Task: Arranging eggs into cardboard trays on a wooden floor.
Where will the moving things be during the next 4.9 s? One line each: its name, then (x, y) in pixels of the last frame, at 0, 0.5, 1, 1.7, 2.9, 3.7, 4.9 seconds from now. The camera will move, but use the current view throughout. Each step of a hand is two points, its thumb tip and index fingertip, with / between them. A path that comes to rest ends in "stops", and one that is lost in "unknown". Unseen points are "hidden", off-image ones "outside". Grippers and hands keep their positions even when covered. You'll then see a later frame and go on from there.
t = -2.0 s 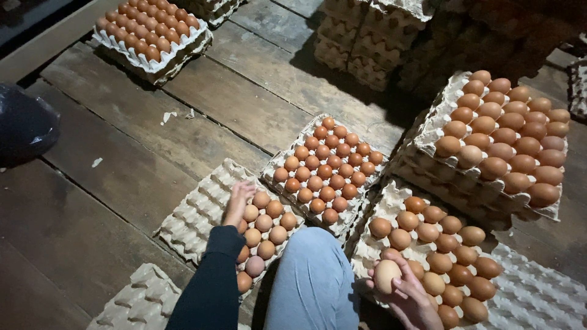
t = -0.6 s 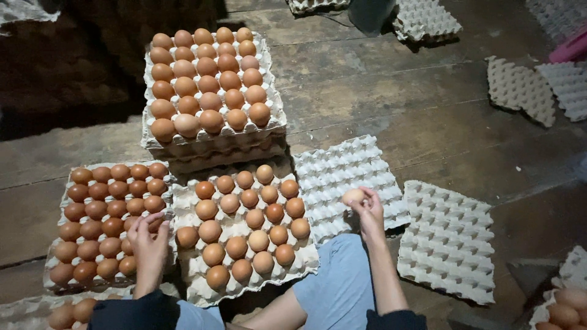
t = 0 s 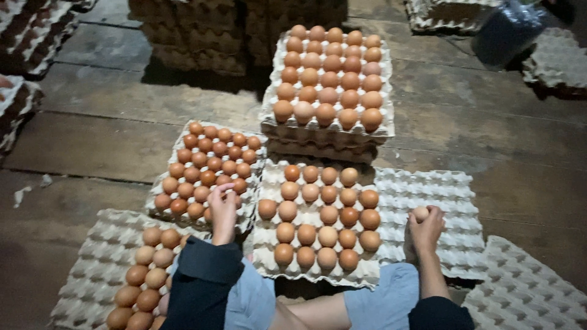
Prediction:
light brown egg: (287, 211) (287, 211) (287, 211) (286, 206) (258, 191) (274, 195) (284, 204)
light brown egg: (289, 191) (289, 191) (289, 191) (297, 181) (289, 187) stops
left hand: (236, 195)/(235, 186) (254, 195)/(257, 191) (261, 194)/(264, 189) (284, 220)/(283, 198) (255, 180)/(264, 176) (288, 204)/(279, 185) (295, 215)/(289, 193)
right hand: (410, 215)/(428, 208) (389, 195)/(390, 186) (319, 196)/(311, 180) (296, 194)/(293, 171) (298, 189)/(292, 179) (314, 243)/(307, 222) (359, 224)/(372, 210)

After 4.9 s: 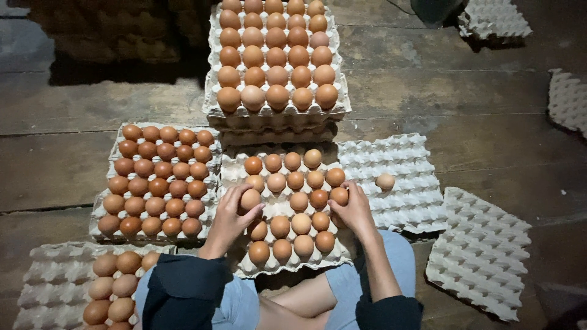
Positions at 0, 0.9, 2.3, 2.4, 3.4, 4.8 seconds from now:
light brown egg: (249, 199) (252, 203) (240, 207) stops
brown egg: (339, 195) hidden (245, 234) (216, 251) (157, 258) (170, 260)
brown egg: (335, 177) (335, 179) (219, 234) (181, 255) outside outside
left hand: (263, 208)/(253, 187) (264, 212)/(257, 193) (218, 238)/(214, 217) (170, 264)/(173, 244) outside outside
right hand: (329, 203)/(341, 187) (337, 195)/(336, 170) (232, 242)/(221, 220) (201, 260)/(189, 238) (148, 254)/(142, 245) (165, 255)/(157, 241)

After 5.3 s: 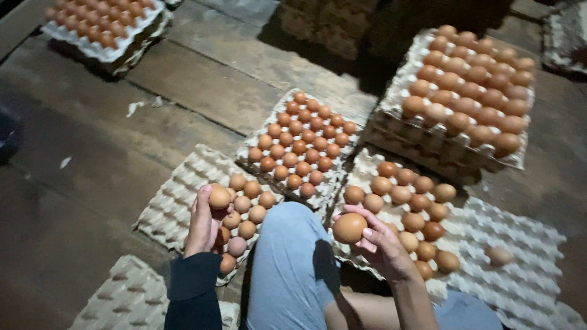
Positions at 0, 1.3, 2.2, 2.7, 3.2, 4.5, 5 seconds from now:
brown egg: (349, 228) (342, 218) (257, 203) (229, 216) (167, 210) hidden hidden
brown egg: (217, 197) (187, 206) (188, 218) (189, 225) (189, 225) hidden hidden
tan egg: (444, 192) (444, 192) (444, 192) (444, 192) (444, 192) (452, 203) (479, 224)
left hand: (204, 192)/(212, 189) (200, 202)/(185, 200) (198, 206)/(188, 185) (234, 229)/(224, 202) (184, 211)/(172, 206) (363, 175)/(368, 171) (360, 176)/(366, 172)
right hand: (364, 234)/(347, 208) (351, 228)/(345, 199) (254, 211)/(262, 184) (254, 224)/(246, 206) (425, 228)/(421, 216) (442, 209)/(458, 198) (488, 233)/(486, 211)

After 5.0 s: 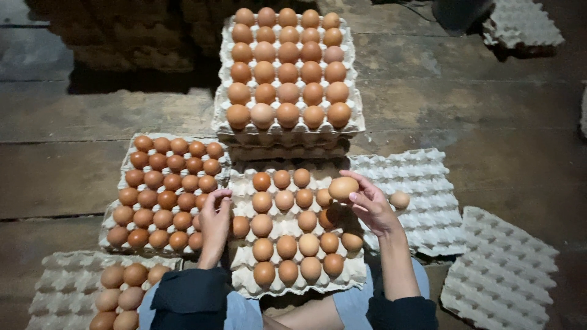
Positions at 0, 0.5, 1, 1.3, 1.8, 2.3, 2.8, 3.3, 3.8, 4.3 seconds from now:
tan egg: (343, 189) (430, 203) (414, 200) (413, 198) stops
brown egg: (351, 242) (351, 242) (351, 242) (351, 242) (351, 242) (351, 242) (362, 235) (409, 228) (420, 214) (419, 210)
right hand: (350, 196)/(345, 171) (430, 208)/(433, 200) (436, 191)/(422, 201) (419, 197)/(419, 197) (419, 194)/(424, 185) (368, 230)/(360, 210) (358, 250)/(360, 222) (408, 230)/(409, 218) (409, 219)/(425, 211) (380, 218)/(392, 200)

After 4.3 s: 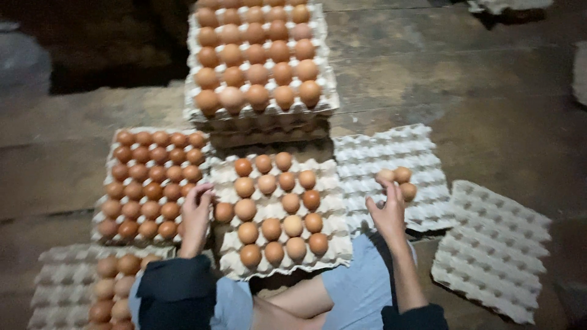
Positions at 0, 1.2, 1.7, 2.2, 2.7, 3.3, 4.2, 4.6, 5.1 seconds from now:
brown egg: (224, 212) (221, 194) (252, 203) (346, 208) (396, 190) (389, 188) stops
light brown egg: (244, 187) (244, 187) (244, 187) (244, 187) (244, 187) (244, 187) (244, 187) (237, 178) (268, 178)
left hand: (209, 195)/(213, 187) (214, 195)/(226, 195) (244, 207)/(256, 198) (230, 198)/(233, 187) (228, 200)/(233, 194) (227, 200)/(231, 194) (219, 186)/(221, 179) (222, 184)/(224, 177) (253, 216)/(249, 190)
right hand: (366, 199)/(377, 180) (245, 212)/(237, 193) (244, 220)/(238, 188) (351, 193)/(335, 193) (387, 197)/(400, 184) (428, 217)/(434, 206) (294, 185)/(287, 177) (249, 187)/(231, 178) (272, 189)/(271, 165)

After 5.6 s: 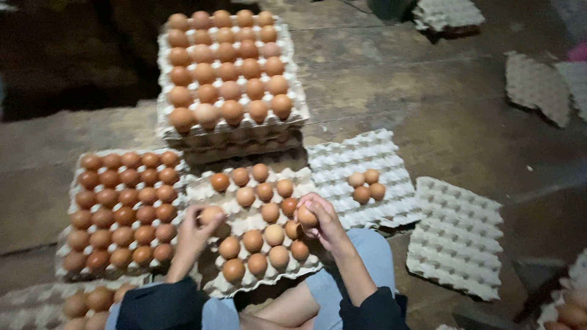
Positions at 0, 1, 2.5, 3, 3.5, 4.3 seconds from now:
light brown egg: (210, 216) (207, 216) (335, 204) (345, 195) stops
light brown egg: (307, 216) (342, 186) stops
pinkish tan egg: (245, 195) (245, 195) (245, 195) (245, 195) (243, 194) (255, 218)
left hand: (222, 215)/(209, 207) (199, 207)/(208, 208) (209, 208)/(211, 199) (226, 211)/(223, 200) (250, 208)/(242, 184) (250, 211)/(263, 194)
right hand: (307, 202)/(300, 203) (343, 197)/(346, 182) (333, 199)/(331, 192) (336, 202)/(347, 189) (338, 201)/(350, 190) (257, 237)/(252, 204)

